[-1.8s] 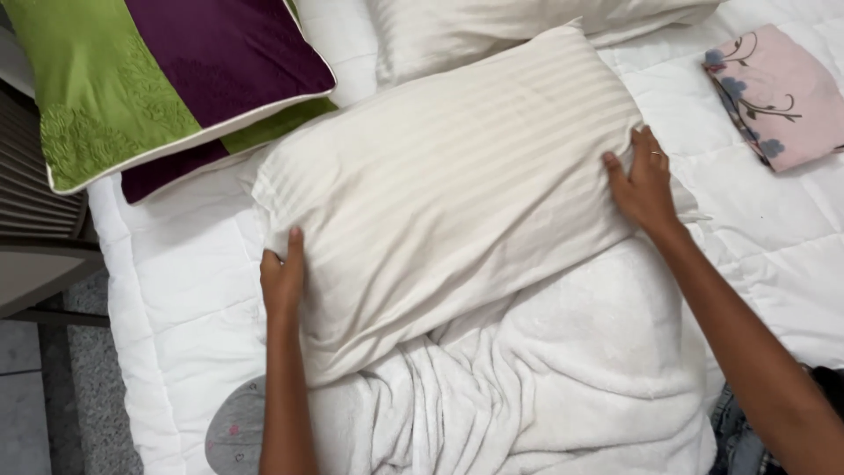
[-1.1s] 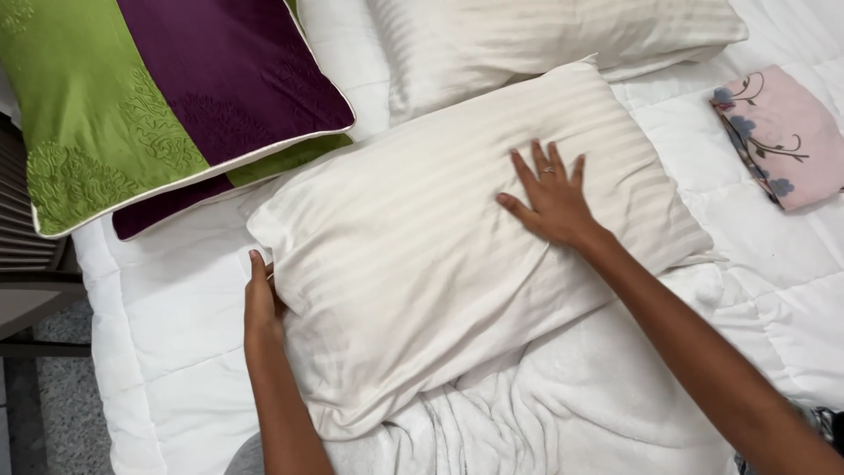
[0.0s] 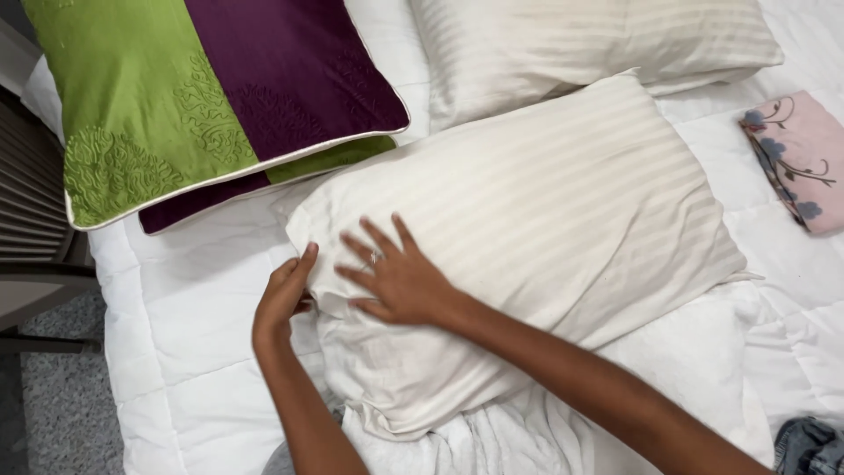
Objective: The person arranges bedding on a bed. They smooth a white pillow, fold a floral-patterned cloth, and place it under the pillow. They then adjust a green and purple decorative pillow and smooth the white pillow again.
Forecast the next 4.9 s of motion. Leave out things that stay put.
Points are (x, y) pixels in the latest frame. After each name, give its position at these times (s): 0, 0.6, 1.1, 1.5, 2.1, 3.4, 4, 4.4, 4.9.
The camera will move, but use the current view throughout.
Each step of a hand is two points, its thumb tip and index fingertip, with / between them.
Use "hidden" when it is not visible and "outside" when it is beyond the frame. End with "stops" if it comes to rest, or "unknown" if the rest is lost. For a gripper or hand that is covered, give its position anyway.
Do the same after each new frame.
white striped pillow: (508, 251) (489, 244) (485, 246) (484, 240) (503, 242) (508, 237) (496, 253) (497, 240) (505, 230)
left hand: (309, 243)/(315, 266) (282, 221)/(301, 218) (287, 237)/(289, 258) (332, 323)/(320, 340) (274, 388)/(281, 361) (365, 343)/(356, 343) (528, 344)/(533, 327) (495, 348)/(497, 341) (403, 373)/(413, 356)
right hand: (351, 306)/(340, 265) (526, 249)/(531, 213) (408, 404)/(390, 364) (533, 361)/(528, 337) (529, 344)/(527, 319) (454, 360)/(448, 375) (526, 365)/(525, 348) (555, 340)/(557, 332) (534, 354)/(527, 349)

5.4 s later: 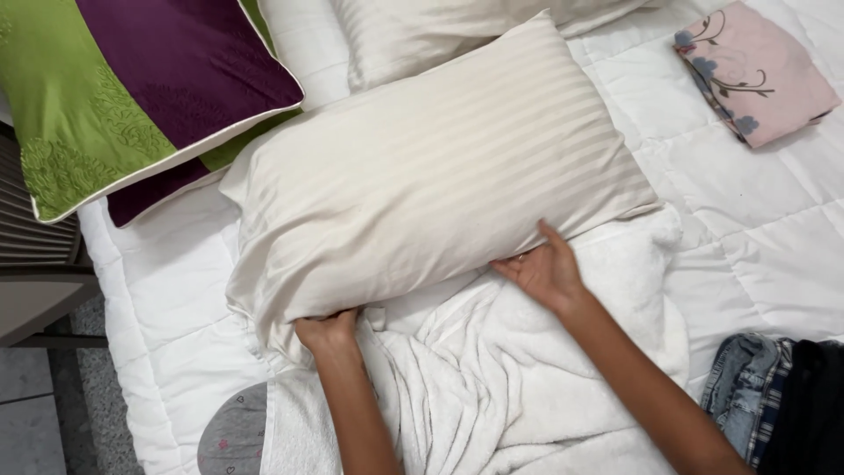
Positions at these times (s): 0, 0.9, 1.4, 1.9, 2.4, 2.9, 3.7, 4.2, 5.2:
white striped pillow: (433, 187) (426, 197) (434, 193) (443, 203) (435, 207) (430, 203) (430, 210) stops
left hand: (290, 317)/(311, 289) (325, 265)/(302, 243) (344, 155)/(311, 141) (315, 153)/(293, 148) (272, 232)/(264, 231) (273, 279)/(242, 278) (236, 277)/(218, 285) (240, 269)/(247, 274) (274, 355)/(275, 351)
right hand: (540, 217)/(512, 229) (552, 169)/(553, 151) (457, 120)/(464, 93) (503, 76)/(510, 57) (547, 93)/(569, 72) (586, 129)/(599, 110) (593, 135)/(605, 118) stops

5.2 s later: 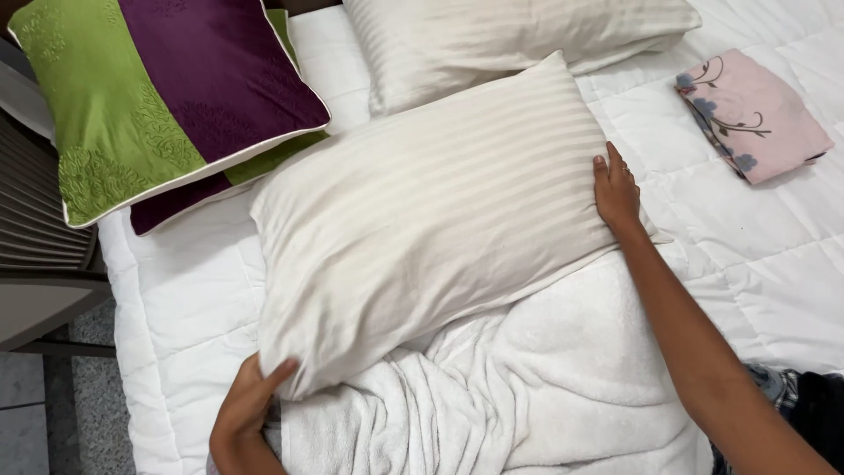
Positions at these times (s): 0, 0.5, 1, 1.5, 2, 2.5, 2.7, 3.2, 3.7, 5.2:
left hand: (284, 349)/(283, 348) (252, 259)/(257, 268) (230, 178)/(238, 177) (266, 235)/(277, 256) (269, 281)/(282, 296) (269, 315)/(290, 316) (273, 322)/(289, 333) (329, 282)/(296, 267) (417, 184)/(392, 161) (328, 196)/(301, 179)
right hand: (598, 157)/(610, 142) (598, 155)/(609, 141) (602, 154)/(613, 140) (603, 152)/(613, 137) (601, 152)/(612, 138) (600, 152)/(610, 142) (601, 153)/(610, 142) (561, 170)/(570, 152) (452, 181)/(451, 148) (581, 131)/(590, 110)

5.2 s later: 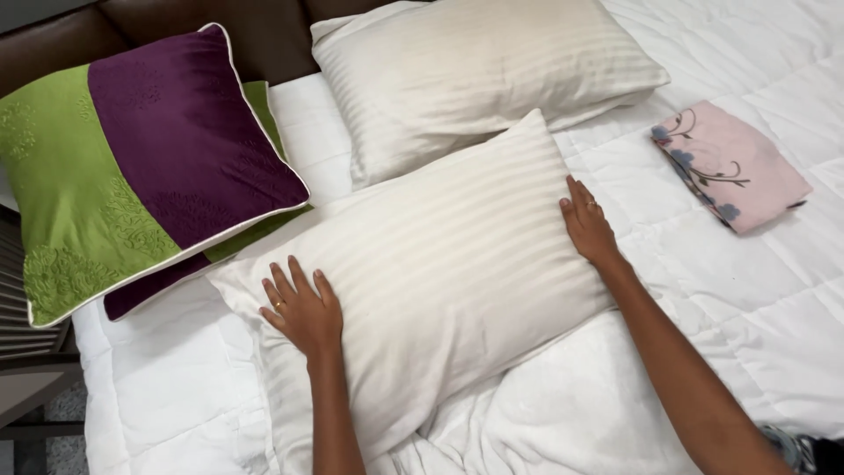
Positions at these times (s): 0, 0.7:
white striped pillow: (425, 290) (412, 259)
left hand: (318, 275)/(291, 259) (285, 304)/(268, 319)
right hand: (562, 199)/(568, 178) (529, 226)/(568, 180)

